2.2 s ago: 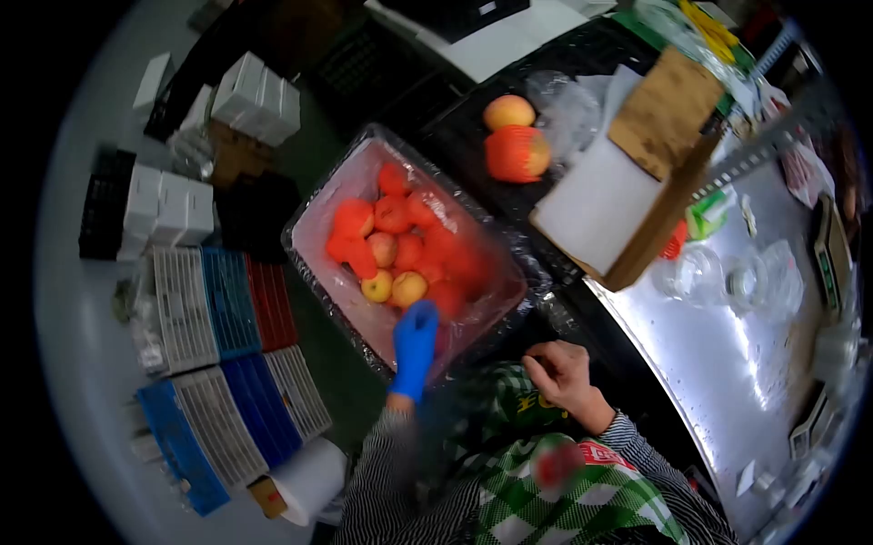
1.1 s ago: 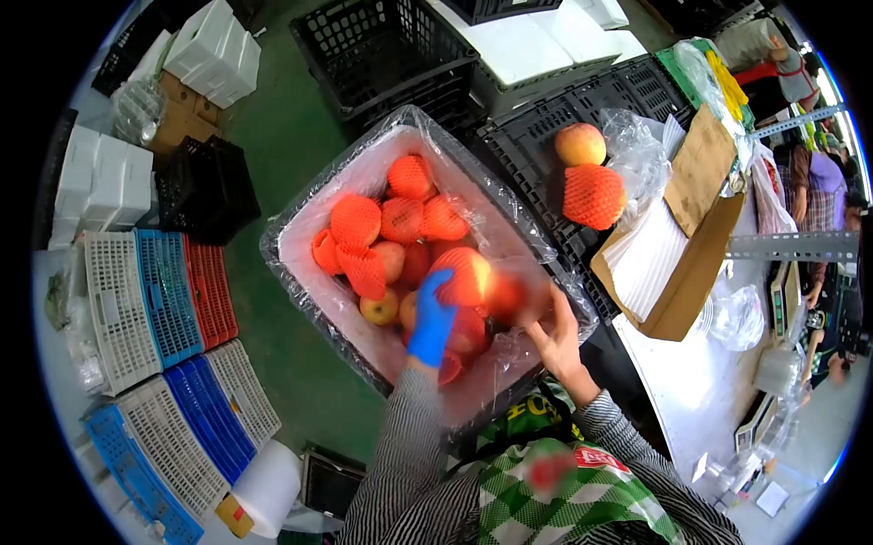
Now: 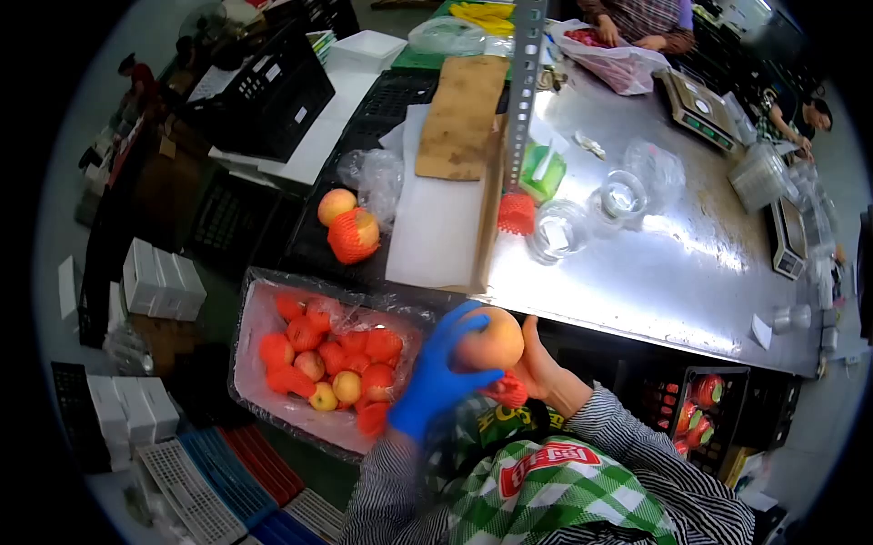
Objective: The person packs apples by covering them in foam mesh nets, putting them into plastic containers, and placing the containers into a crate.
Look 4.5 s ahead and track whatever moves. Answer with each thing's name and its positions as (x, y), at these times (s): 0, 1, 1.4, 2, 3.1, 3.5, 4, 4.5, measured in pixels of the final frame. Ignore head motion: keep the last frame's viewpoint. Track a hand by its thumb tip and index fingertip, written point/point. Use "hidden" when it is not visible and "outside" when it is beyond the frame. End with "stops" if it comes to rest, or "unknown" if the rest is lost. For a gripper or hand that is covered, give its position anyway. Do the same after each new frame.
apple: (488, 339) (624, 314) (655, 302) (659, 299) (590, 295) (542, 319) (569, 312) (619, 375)
red foam net: (506, 388) (609, 315) (654, 302) (658, 299) (589, 295) (541, 319) (569, 310) (618, 373)
clear plastic container: (557, 232) (557, 232) (557, 232) (558, 234) (580, 304) (540, 323) (566, 326) (618, 377)
clear lid with green label: (619, 198) (619, 198) (619, 198) (619, 198) (619, 198) (622, 192) (631, 290) (634, 387)
left hand: (496, 369)/(478, 314) (608, 295)/(601, 295) (619, 211)/(614, 203) (545, 220)/(537, 215) (578, 282)/(584, 271) (528, 302)/(536, 294) (554, 296)/(574, 286) (614, 355)/(630, 354)
right hand: (525, 322)/(481, 332) (651, 308)/(633, 300) (679, 302)/(660, 287) (673, 309)/(652, 280) (614, 282)/(613, 261) (627, 216)/(625, 211) (662, 258)/(643, 253) (628, 400)/(668, 374)

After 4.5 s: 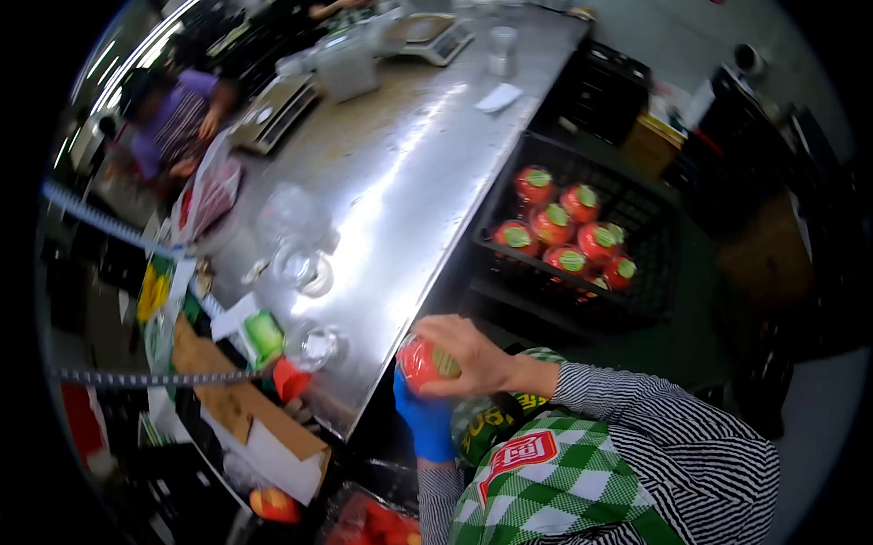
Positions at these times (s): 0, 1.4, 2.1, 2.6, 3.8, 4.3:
apple: (427, 362) (490, 323) (643, 224) (625, 223) stops
red foam net: (424, 362) (488, 323) (641, 223) (624, 224) stops
clear plastic container: (424, 368) (487, 324) (640, 226) (618, 223) hidden hidden
clear lid with green label: (436, 358) (496, 316) (649, 221) (621, 217) hidden hidden
clear plastic container: (315, 346) (315, 346) (315, 346) (315, 346) (349, 338) (330, 355)
left hand: (393, 372)/(411, 341) (461, 313)/(479, 300) (518, 274)/(521, 270) (433, 319)/(437, 319) (392, 522)/(379, 533) (374, 539)/(368, 535)
right hand: (430, 388)/(420, 329) (487, 335)/(500, 279) (656, 225)/(648, 226) (631, 194)/(644, 192) (355, 338)/(357, 333) (341, 482)/(334, 479)

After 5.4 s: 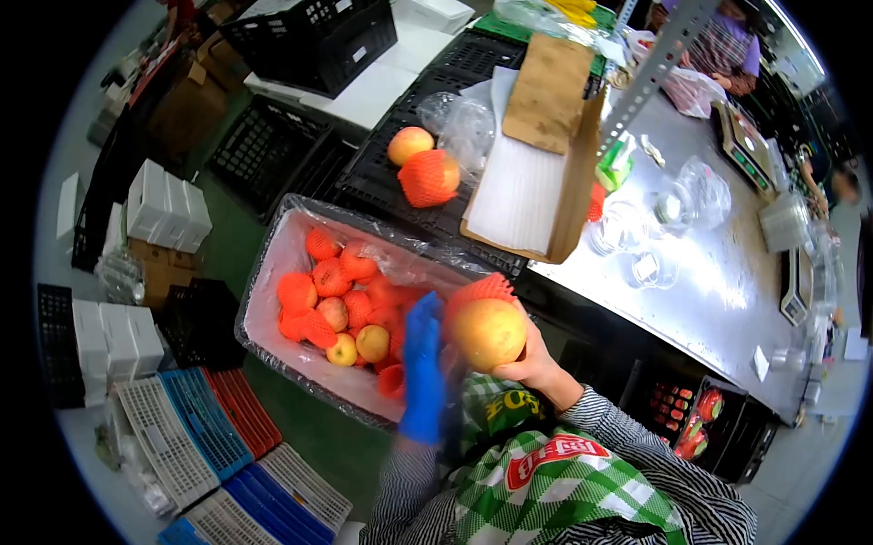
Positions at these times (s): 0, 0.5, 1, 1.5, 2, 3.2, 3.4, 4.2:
yellowish apple: (487, 332) (572, 330) (573, 338) (403, 350) (358, 351) (406, 347) (398, 347) (404, 339)
red foam net: (482, 290) (590, 294) (594, 312) (470, 325) (440, 325) (436, 374) (436, 376) (436, 295)
left hand: (434, 321)/(436, 298) (587, 351)/(554, 294) (585, 357)/(563, 305) (402, 351)/(388, 327) (357, 351)/(361, 331) (399, 357)/(390, 324) (390, 351)/(386, 323) (403, 343)/(409, 325)
right hand: (490, 372)/(486, 298) (555, 371)/(590, 297) (556, 378)/(590, 310) (461, 356)/(467, 309) (434, 344)/(427, 326) (413, 337)/(413, 344) (420, 334)/(414, 350) (452, 322)/(440, 302)

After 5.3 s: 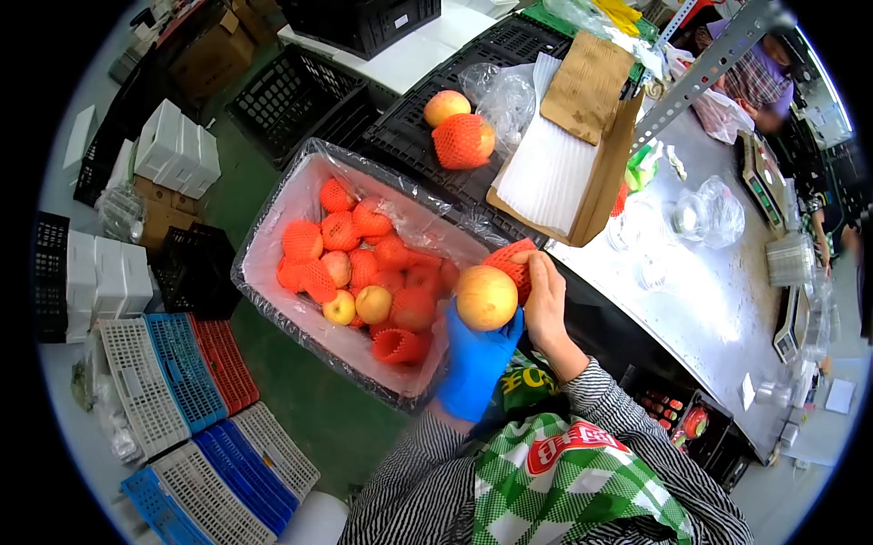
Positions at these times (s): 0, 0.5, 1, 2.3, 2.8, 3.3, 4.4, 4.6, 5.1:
yellowish apple: (486, 297) (401, 306) (359, 329) (382, 340) stops
red foam net: (511, 264) (482, 283) (479, 288) (491, 270) (499, 273) (500, 271) (435, 272) stops
apple: (372, 218) (372, 218) (372, 218) (372, 218) (372, 218) (378, 222) (385, 321) (403, 311) (441, 309)
red foam net: (372, 218) (372, 218) (372, 218) (372, 218) (372, 218) (377, 220) (386, 322) (402, 311) (438, 301)
left hand: (456, 295)/(483, 280) (380, 298)/(388, 294) (363, 314)/(348, 318) (440, 310)/(436, 302) (454, 271)/(448, 268) (400, 248)/(391, 237) (372, 312)/(398, 312) (415, 332)/(410, 313) (414, 319)/(411, 310)
right hand: (537, 257)/(516, 263) (466, 295)/(461, 278) (455, 294)/(447, 285) (473, 257)/(466, 250) (465, 268)/(457, 263) (463, 268)/(453, 264) (407, 353)/(375, 299) (405, 323)/(417, 283) (433, 328)/(458, 284)

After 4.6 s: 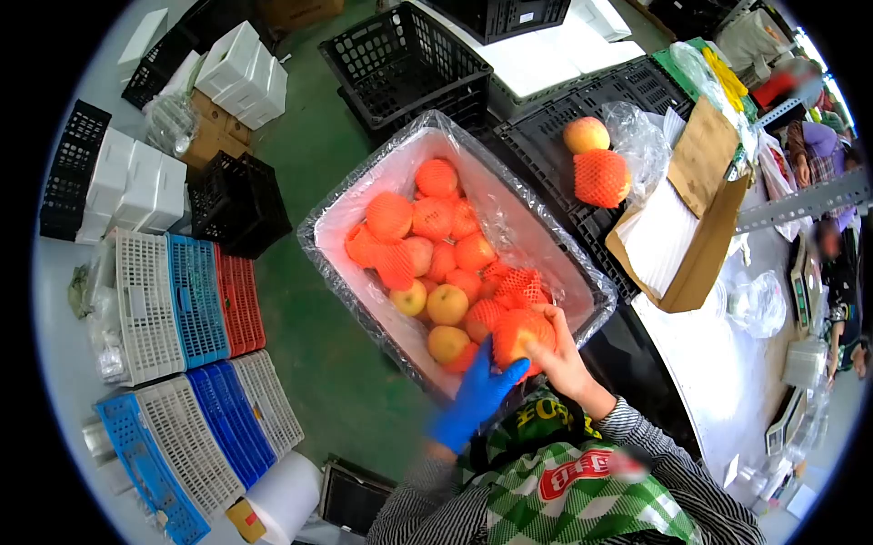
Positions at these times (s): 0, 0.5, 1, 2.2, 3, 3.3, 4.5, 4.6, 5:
apple: (524, 341) (565, 350) (674, 387) (702, 402) (707, 393) (731, 389) (715, 360) (710, 361) (702, 360)
red foam net: (522, 341) (564, 342) (661, 382) (696, 444) (694, 404) (731, 385) (715, 360) (710, 361) (702, 360)
clear plastic container: hidden hidden (705, 343) (705, 343) (705, 343) (705, 343) (695, 361) (691, 361) (685, 360)
left hand: (518, 360)/(510, 336) (527, 349)/(524, 338) (638, 378)/(642, 358) (705, 395)/(695, 372) (685, 381)/(680, 372) (721, 374)/(724, 358) (707, 348)/(704, 345) (700, 342)/(700, 343) (689, 337)/(693, 336)
right hand: (521, 353)/(532, 311) (546, 364)/(571, 323) (689, 406)/(663, 353) (700, 430)/(688, 413) (724, 400)/(701, 374) (722, 385)/(722, 373) (746, 350)/(747, 357) (755, 332)/(761, 328) (758, 324)/(760, 324)

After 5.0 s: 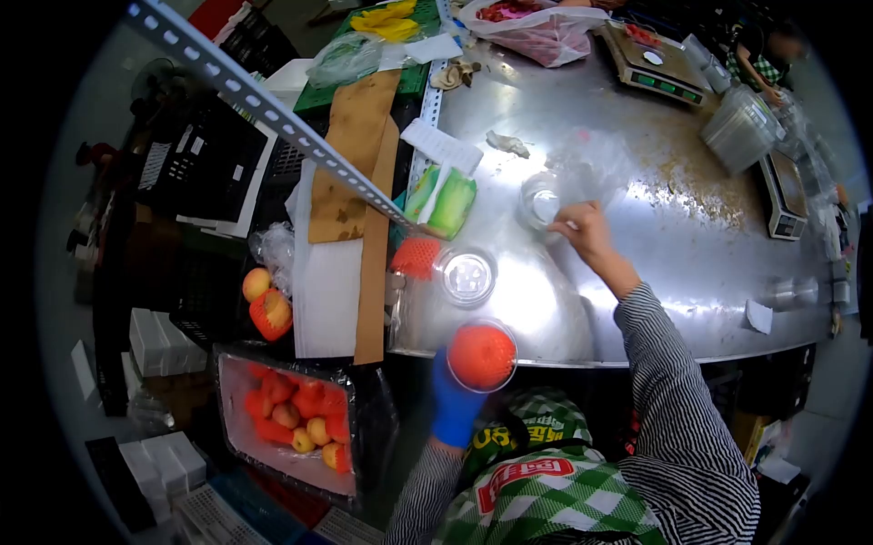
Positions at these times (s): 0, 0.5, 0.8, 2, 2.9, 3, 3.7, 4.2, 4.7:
apple: (482, 354) (505, 401) (512, 444) (624, 476) hidden hidden hidden hidden hidden
red foam net: (482, 354) (503, 401) (511, 442) (623, 475) hidden hidden hidden hidden hidden
clear plastic container: (482, 357) (500, 397) (504, 439) (621, 475) hidden hidden hidden hidden hidden
clear lid with green label: (548, 203) (515, 390) (518, 427) (625, 478) hidden hidden hidden hidden hidden
clear plastic container: (467, 275) (467, 275) (467, 275) (467, 275) (448, 270) (448, 278) (508, 305) hidden hidden
apple in red foam net: (309, 389) (309, 389) (309, 389) (309, 389) (309, 389) (309, 389) (309, 389) (303, 388) (292, 374)
left hand: (442, 348)/(467, 331) (469, 378)/(502, 367) (485, 422)/(517, 413) (506, 446)/(510, 441) (370, 460)/(379, 450) (375, 460)/(384, 451) (300, 421)/(290, 416) (310, 394)/(297, 386) (284, 380)/(290, 373)
right hand: (552, 228)/(558, 223) (532, 388)/(535, 363) (504, 462)/(550, 427) (622, 483)/(636, 477) (438, 306)/(444, 301) (437, 297)/(443, 291) (482, 346)/(489, 324) (346, 420)/(333, 417) (346, 437)/(337, 417)

